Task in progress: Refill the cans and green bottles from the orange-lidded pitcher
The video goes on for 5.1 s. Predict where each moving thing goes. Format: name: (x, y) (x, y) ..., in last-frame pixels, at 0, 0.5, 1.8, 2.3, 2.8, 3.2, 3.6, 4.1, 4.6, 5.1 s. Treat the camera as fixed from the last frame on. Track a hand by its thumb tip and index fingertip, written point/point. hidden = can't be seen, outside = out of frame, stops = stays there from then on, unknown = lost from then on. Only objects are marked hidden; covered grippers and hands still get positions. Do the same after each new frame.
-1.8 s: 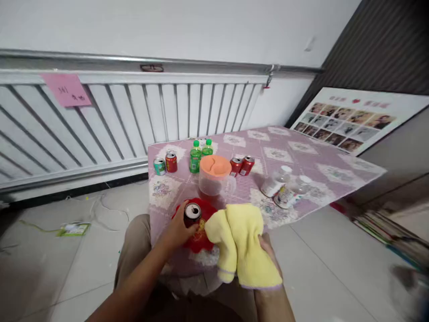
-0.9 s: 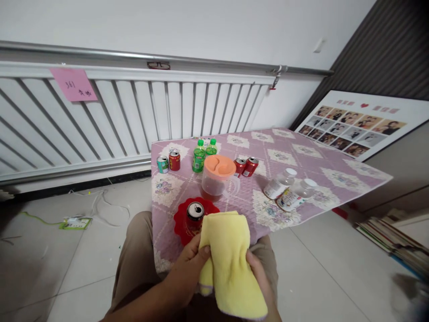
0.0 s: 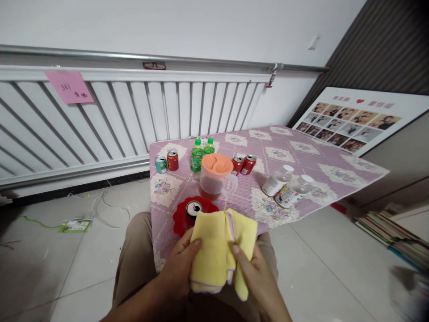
yellow cloth: (221, 250) (209, 259) (245, 262) (231, 264) (226, 265) (233, 266) (236, 263) (235, 270) (232, 280) (225, 259)
left hand: (205, 238)/(206, 228) (194, 233)/(209, 232) (224, 279)/(223, 234) (210, 248)/(203, 220) (210, 248)/(205, 220) (214, 256)/(206, 226) (212, 294)/(216, 240) (204, 272)/(215, 245) (209, 248)/(214, 249) (213, 246)/(207, 232)
right hand: (231, 242)/(231, 228) (221, 242)/(224, 225) (270, 249)/(260, 251) (253, 279)/(251, 237) (243, 293)/(235, 248) (259, 275)/(249, 253) (262, 273)/(250, 251) (250, 277)/(247, 267) (259, 264)/(250, 266) (251, 250)/(246, 228)

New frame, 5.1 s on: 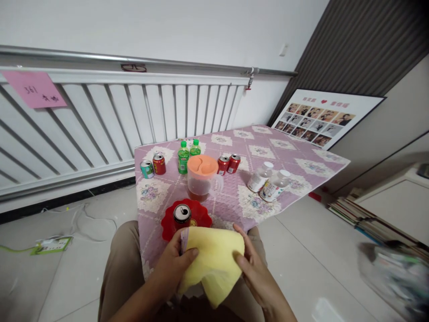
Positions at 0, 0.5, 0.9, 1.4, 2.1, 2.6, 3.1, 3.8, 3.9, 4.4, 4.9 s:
yellow cloth: (213, 259) (212, 262) (214, 266) (218, 265) (230, 291) (235, 284) (247, 207) (224, 219) (224, 219) (222, 219) (224, 215)
left hand: (200, 248)/(196, 234) (193, 247)/(190, 230) (196, 245)/(198, 239) (201, 250)/(204, 243) outside/(224, 277) (208, 295)/(217, 261) (176, 243)/(177, 233) (159, 222)/(157, 220) (159, 223)/(157, 222) (159, 225)/(157, 224) (166, 226)/(161, 217)
right hand: (237, 247)/(233, 226) (235, 243)/(237, 223) (240, 290)/(229, 237) (239, 268)/(232, 248) (233, 281)/(231, 266) (247, 277)/(229, 257) (249, 215)/(254, 203) (227, 231)/(234, 214) (229, 228)/(237, 215) (230, 223)/(229, 213) (223, 226)/(225, 217)

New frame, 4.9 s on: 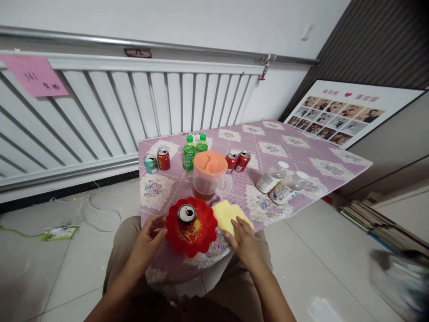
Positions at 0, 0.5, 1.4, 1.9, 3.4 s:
yellow cloth: (231, 217) (231, 219) (238, 226) (230, 216) (246, 232)
red can with dark rim: (186, 219) (186, 219) (200, 232) (195, 228) (186, 223)
left hand: (169, 228)/(164, 217) (191, 226)/(184, 202) (203, 244)/(203, 214) (198, 238)/(194, 212) (187, 231)/(177, 206)
right hand: (229, 230)/(231, 220) (228, 231)/(231, 221) (206, 252)/(209, 219) (233, 230)/(229, 215) (251, 238)/(250, 223)

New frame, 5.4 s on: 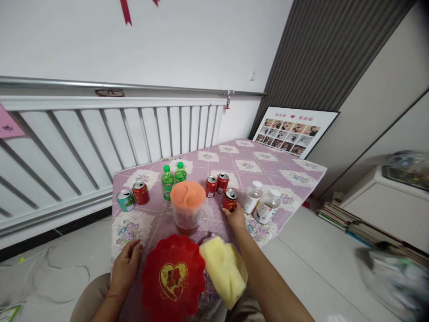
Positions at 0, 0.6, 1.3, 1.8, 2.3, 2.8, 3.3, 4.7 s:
red can with dark rim: (230, 201) (229, 200) (231, 193) stops
left hand: (139, 244)/(140, 241) (140, 245)/(141, 242) (141, 245)/(142, 242) (141, 244)/(141, 242) (141, 244)/(142, 242) (141, 244)/(142, 242) (140, 242)/(144, 239) (145, 191)/(141, 183)
right hand: (223, 207)/(229, 201) (221, 216)/(221, 212) (221, 207)/(224, 204) (222, 205)/(225, 202) (223, 203)/(225, 201) (224, 208)/(225, 208) (228, 222)/(227, 220) (230, 225)/(230, 226)

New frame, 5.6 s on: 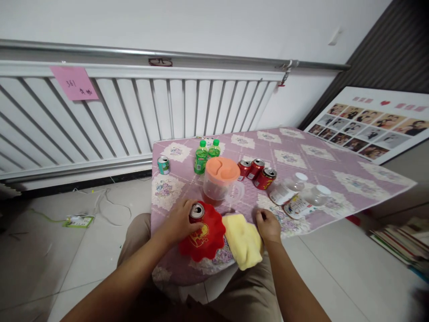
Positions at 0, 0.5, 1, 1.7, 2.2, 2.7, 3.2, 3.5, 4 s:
yellow cloth: (243, 240) (243, 240) (243, 240) (235, 236) (238, 238) (238, 238) (239, 239) (238, 237) (237, 234)
right hand: (256, 210)/(255, 213) (258, 210)/(257, 213) (250, 206)/(251, 202) (240, 233)/(243, 225) (247, 258)/(252, 243) (245, 254)/(248, 240) (251, 260)/(250, 243) (242, 268)/(235, 239) (237, 260)/(230, 238)

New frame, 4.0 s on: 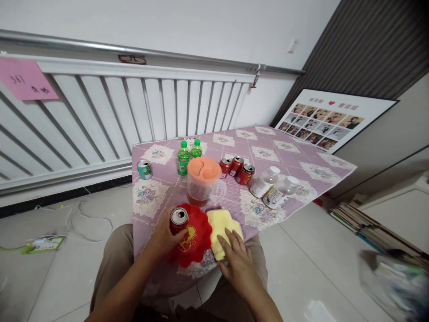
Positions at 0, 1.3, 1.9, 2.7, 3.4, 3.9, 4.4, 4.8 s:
yellow cloth: (223, 231) (220, 240) stops
orange-lidded pitcher: (203, 181) (208, 169) (224, 199) (223, 210) (218, 213) (215, 212) stops
left hand: (184, 229)/(178, 208) (182, 228)/(178, 208) (181, 230)/(175, 207) (178, 228)/(170, 200) (178, 230)/(172, 204) stops
right hand: (225, 256)/(217, 235) (223, 162)/(227, 173) (243, 178)/(255, 198) (231, 186)/(249, 201) (213, 192)/(231, 201) (205, 192)/(227, 202) (207, 190)/(224, 199) (204, 189)/(222, 197)

